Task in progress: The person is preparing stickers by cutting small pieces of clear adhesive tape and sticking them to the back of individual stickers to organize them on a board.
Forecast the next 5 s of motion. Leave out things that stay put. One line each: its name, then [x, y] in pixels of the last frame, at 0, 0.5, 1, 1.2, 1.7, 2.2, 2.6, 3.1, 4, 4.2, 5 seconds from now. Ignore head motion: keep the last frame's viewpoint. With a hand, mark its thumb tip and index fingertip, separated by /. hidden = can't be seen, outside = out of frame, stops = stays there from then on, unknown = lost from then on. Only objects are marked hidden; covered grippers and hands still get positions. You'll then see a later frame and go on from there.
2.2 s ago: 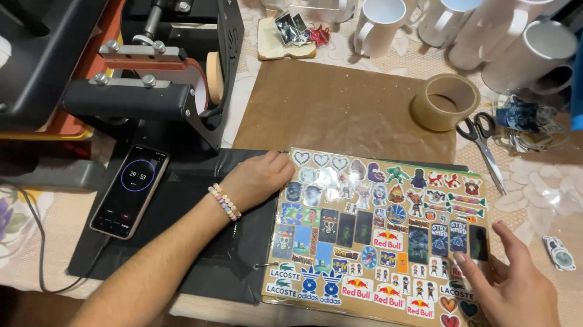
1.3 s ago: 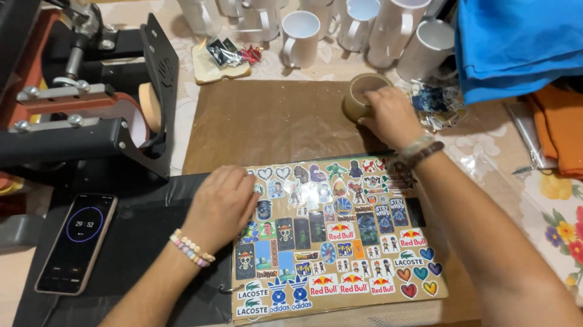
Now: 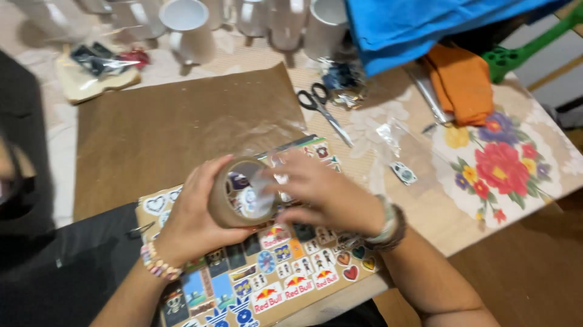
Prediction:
roll of clear packing tape: [244, 193] [262, 211] [256, 222] stops
clear plastic bag: [401, 153] [405, 163] [229, 138] [197, 138] [173, 90] [175, 95] [176, 94] [188, 95] [217, 80] [212, 76] [202, 75]
small bunch of loose stickers: [404, 173] [404, 173] [231, 188] [190, 188] [120, 111] [116, 99] [115, 89] [159, 115] [221, 132] [217, 141] [217, 154]
left hand: [256, 233]/[233, 157] [259, 258]/[254, 176] [217, 177]/[226, 160] [188, 162]/[194, 157] [131, 58]/[137, 74] [113, 62]/[123, 83] [134, 56]/[102, 80] [132, 60]/[126, 76] outside outside [182, 41]/[147, 34]
right hand: [275, 223]/[261, 195] [413, 154]/[419, 156] [233, 142]/[235, 116] [200, 129]/[206, 110] [218, 56]/[156, 71] [231, 109]/[230, 109] [222, 108]/[220, 111] [228, 106]/[222, 110] [229, 103]/[222, 109] [222, 102]/[215, 113] [213, 108]/[214, 101]

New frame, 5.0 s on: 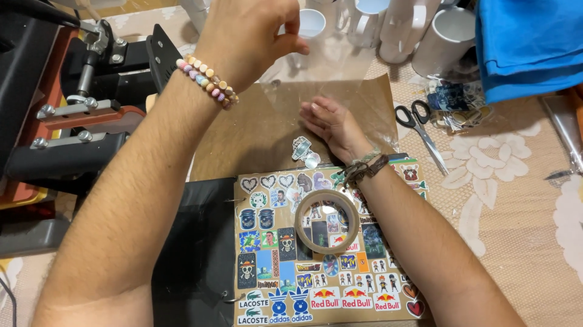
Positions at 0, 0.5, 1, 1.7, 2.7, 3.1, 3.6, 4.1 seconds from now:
clear plastic bag: [314, 77] [309, 79] [315, 87] [303, 62] hidden hidden hidden hidden
left hand: [308, 45]/[283, 37] [282, 71]/[279, 58] [290, 65]/[283, 51] [276, 27]/[278, 34] [278, 200]/[282, 188] [303, 235]/[305, 203] [295, 228]/[300, 202] [287, 223]/[288, 213]
right hand: [312, 107]/[313, 100] [312, 109]/[315, 107] [305, 119]/[302, 111] [316, 101]/[314, 100] outside [319, 253]/[335, 245] [337, 265]/[331, 250] [324, 264]/[318, 249]

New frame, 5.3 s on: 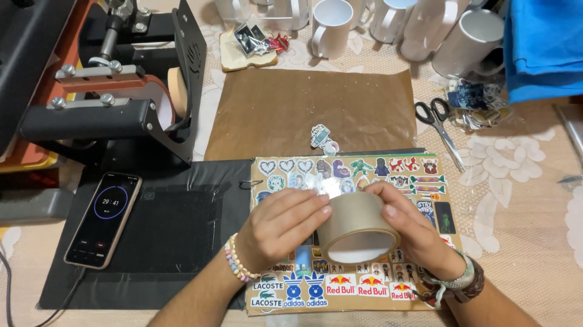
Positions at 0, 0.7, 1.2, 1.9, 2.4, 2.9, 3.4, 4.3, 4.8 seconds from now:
roll of clear packing tape: [357, 228] [360, 237] [356, 232] [338, 198] [351, 193] [359, 207] [357, 212] [358, 202] [356, 202]
black-handled scissors: [438, 126] [438, 126] [438, 126] [438, 126] [438, 126] [438, 126] [439, 124] [508, 155] [499, 154]
left hand: [316, 219]/[328, 209] [325, 243]/[328, 238] [326, 230]/[328, 232] [323, 180]/[324, 181] [340, 161]/[341, 162] [345, 183]/[355, 186] [344, 180]/[358, 192] [375, 167]/[362, 176] [377, 165]/[366, 174]
right hand: [384, 207]/[362, 200] [383, 197]/[352, 204] [389, 191]/[344, 198] [331, 231]/[347, 237] [349, 209]/[359, 216] [381, 198]/[380, 193] [447, 149]/[453, 153] [527, 117]/[528, 123] [472, 163]/[474, 151]

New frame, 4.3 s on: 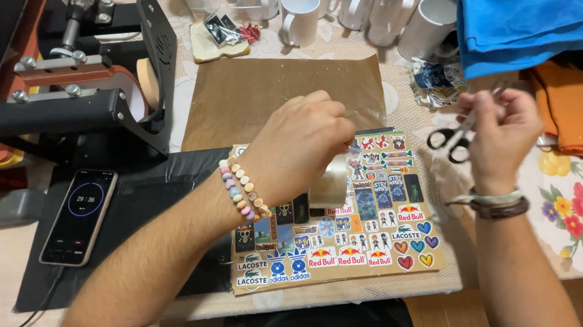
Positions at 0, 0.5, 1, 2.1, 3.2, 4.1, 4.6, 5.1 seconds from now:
black-handled scissors: [463, 129] [456, 129] [410, 159] [402, 141] [389, 140] [390, 147] [378, 141] [419, 100]
left hand: [341, 144]/[329, 154] [343, 143]/[333, 151] [334, 129]/[333, 140] [336, 127]/[330, 138] [193, 130]/[194, 131] [149, 128]/[119, 133] [333, 157]/[327, 147] [331, 146]/[327, 149]
right hand: [476, 93]/[478, 98] [434, 140]/[435, 129] [435, 169]/[388, 139] [405, 187]/[388, 146] [402, 178]/[392, 150] [400, 180]/[392, 151] [400, 150]/[382, 134] [397, 129]/[411, 113]

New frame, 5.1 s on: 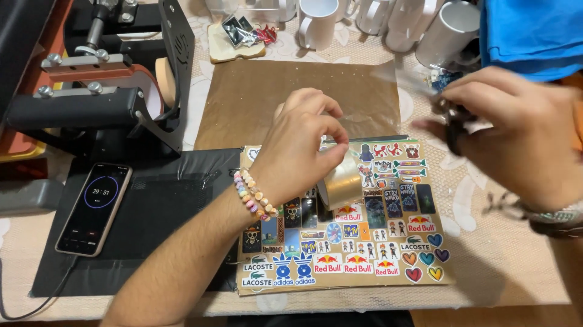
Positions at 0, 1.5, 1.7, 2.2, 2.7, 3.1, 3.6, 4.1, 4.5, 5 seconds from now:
roll of clear packing tape: [341, 180] [328, 169] [326, 169] [324, 171] [324, 171] [319, 172] stops
black-handled scissors: [439, 104] [420, 165] [418, 152] [418, 147] [419, 147] [412, 143] [408, 143] [409, 143] [411, 141] [405, 140]
left hand: [345, 147]/[341, 150] [349, 134]/[344, 134] [349, 130]/[344, 129] [350, 128]/[344, 130] [350, 126]/[346, 127] [336, 112]/[328, 115] [165, 146]/[157, 154] [161, 135]/[150, 146] [165, 137]/[127, 135] [160, 148]/[153, 149]
right hand: [414, 133]/[430, 117] [415, 211]/[420, 174] [417, 199]/[418, 159] [413, 191]/[409, 153] [418, 189]/[410, 152] [423, 183]/[413, 148] [412, 182]/[405, 150] [415, 181]/[406, 149] [416, 178]/[411, 146] [412, 174]/[406, 142]

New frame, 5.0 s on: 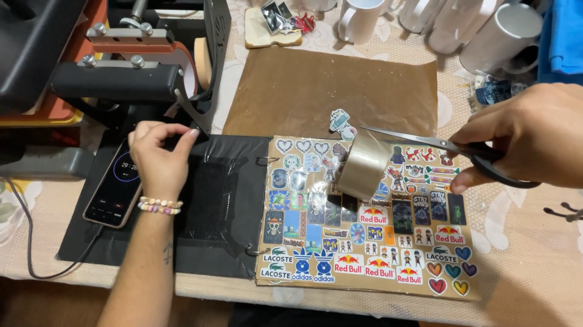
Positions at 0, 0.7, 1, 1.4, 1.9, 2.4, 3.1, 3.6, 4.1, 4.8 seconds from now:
roll of clear packing tape: [363, 166] [363, 166] [363, 166] [363, 166] [363, 166] [363, 166] [363, 166] [363, 178] [370, 169] [368, 167]
black-handled scissors: [451, 147] [453, 150] [452, 150] [446, 150] [451, 150] [449, 154] [455, 153] [468, 152] [477, 185] [457, 170]
left hand: [193, 130]/[187, 130] [197, 123]/[172, 114] [174, 115]/[174, 117] [202, 128]/[162, 118] [199, 116]/[200, 120] [284, 117]/[265, 121] [352, 157]/[382, 100] [388, 152]/[382, 146] [404, 141]/[396, 136] [409, 137]/[401, 131]
right hand: [455, 183]/[450, 149] [458, 187]/[454, 152] [455, 190]/[452, 153] [451, 188]/[447, 151] [453, 189]/[450, 152] [455, 193]/[456, 158] [457, 187]/[465, 153] [475, 164]/[497, 155] [459, 230]/[497, 199] [433, 210]/[482, 190]

